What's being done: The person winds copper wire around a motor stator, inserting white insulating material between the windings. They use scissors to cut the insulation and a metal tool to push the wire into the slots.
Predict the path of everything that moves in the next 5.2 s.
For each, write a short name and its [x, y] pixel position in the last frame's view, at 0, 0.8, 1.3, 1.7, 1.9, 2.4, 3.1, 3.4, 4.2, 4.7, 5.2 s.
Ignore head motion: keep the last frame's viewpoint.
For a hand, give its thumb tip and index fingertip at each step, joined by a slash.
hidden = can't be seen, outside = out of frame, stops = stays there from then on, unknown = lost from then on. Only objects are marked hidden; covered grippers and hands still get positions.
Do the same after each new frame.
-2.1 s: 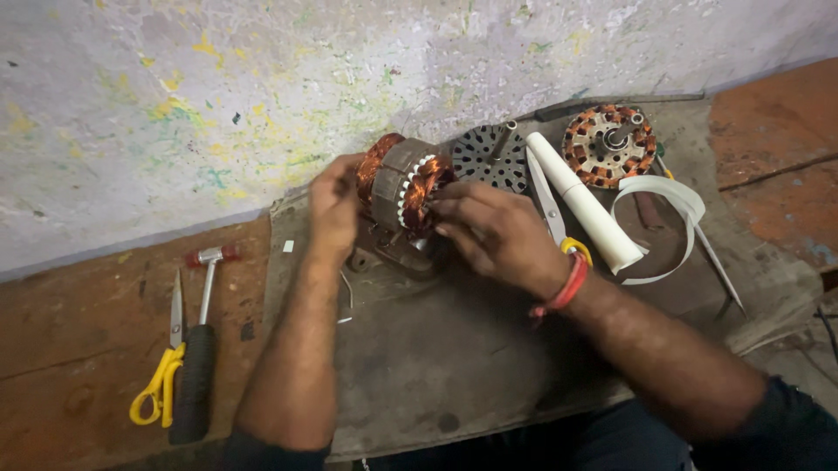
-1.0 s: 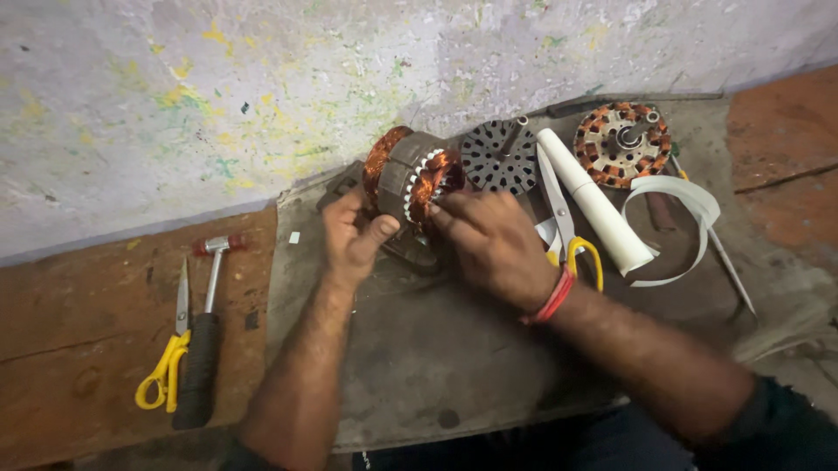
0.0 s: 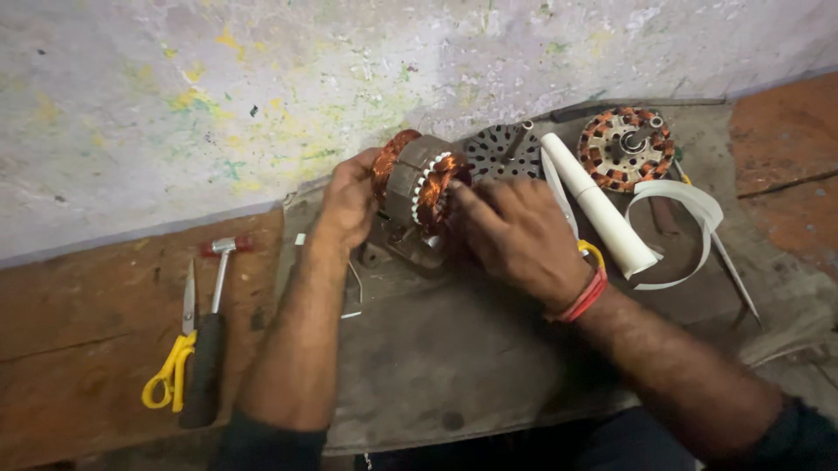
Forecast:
loose copper wire coil: [449, 225] [449, 221] [451, 227] [478, 224] [489, 230] [492, 231] [485, 236] [468, 228] [463, 221] [464, 213] [448, 221]
left hand: [386, 168]/[400, 149] [408, 150]/[435, 141] [404, 144]/[429, 141] [406, 149]/[431, 152] [385, 152]/[407, 148] [496, 320]/[494, 269] [535, 269]/[540, 223] [529, 292]/[534, 252] [467, 228]/[480, 231] [461, 227]/[483, 237] [465, 239]/[481, 242]
right hand: [472, 229]/[458, 185] [485, 228]/[458, 183] [464, 227]/[456, 188] [472, 283]/[475, 239] [509, 274]/[499, 233] [517, 268]/[520, 249] [507, 275]/[509, 261] [505, 282]/[484, 251] [479, 235]/[476, 223] [491, 222]/[494, 200] [480, 262]/[454, 228]

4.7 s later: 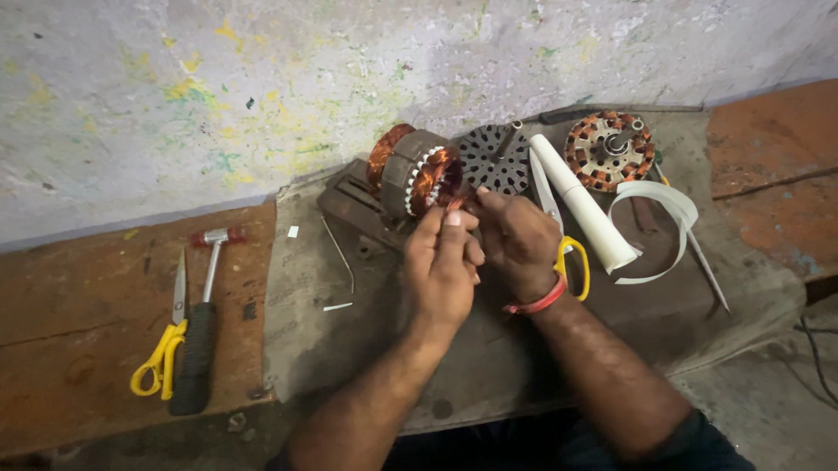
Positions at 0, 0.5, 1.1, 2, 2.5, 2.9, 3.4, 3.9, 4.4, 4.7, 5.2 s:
loose copper wire coil: [457, 205] [442, 212] [439, 210] [462, 209] [459, 207] [462, 210] [456, 206] [440, 212] [440, 210] [435, 206] [439, 201]
left hand: [454, 218]/[475, 229] [458, 230]/[472, 234] [457, 247]/[460, 249] [451, 214]/[468, 230] [449, 215]/[465, 226] [453, 216]/[467, 229] [450, 214]/[468, 220] [375, 246]/[372, 224] [394, 164]/[440, 147] [427, 180]/[461, 150] [421, 198]/[433, 150]
right hand: [482, 214]/[485, 193] [472, 251]/[447, 218] [472, 258]/[435, 223] [463, 216]/[479, 184] [466, 236]/[469, 186] [477, 215]/[486, 185] [471, 215]/[479, 195] [465, 201]/[463, 193] [452, 188]/[463, 187] [448, 187]/[457, 184] [455, 194]/[464, 181]

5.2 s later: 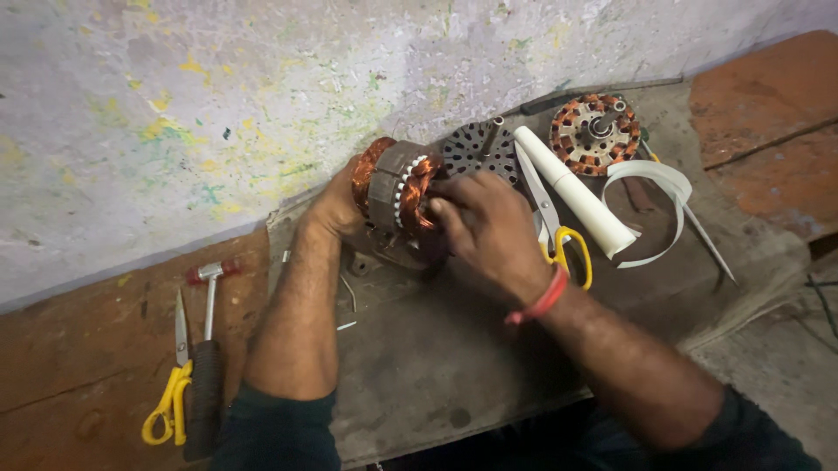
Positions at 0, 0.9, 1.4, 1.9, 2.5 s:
left hand: [406, 210]/[411, 160] [403, 197]/[407, 163] [399, 189]/[405, 161] [402, 187]/[409, 163] [386, 217]/[379, 151]
right hand: [438, 204]/[445, 190] [444, 240]/[425, 216] [453, 238]/[436, 203] [455, 235]/[429, 202] [456, 234]/[436, 203]

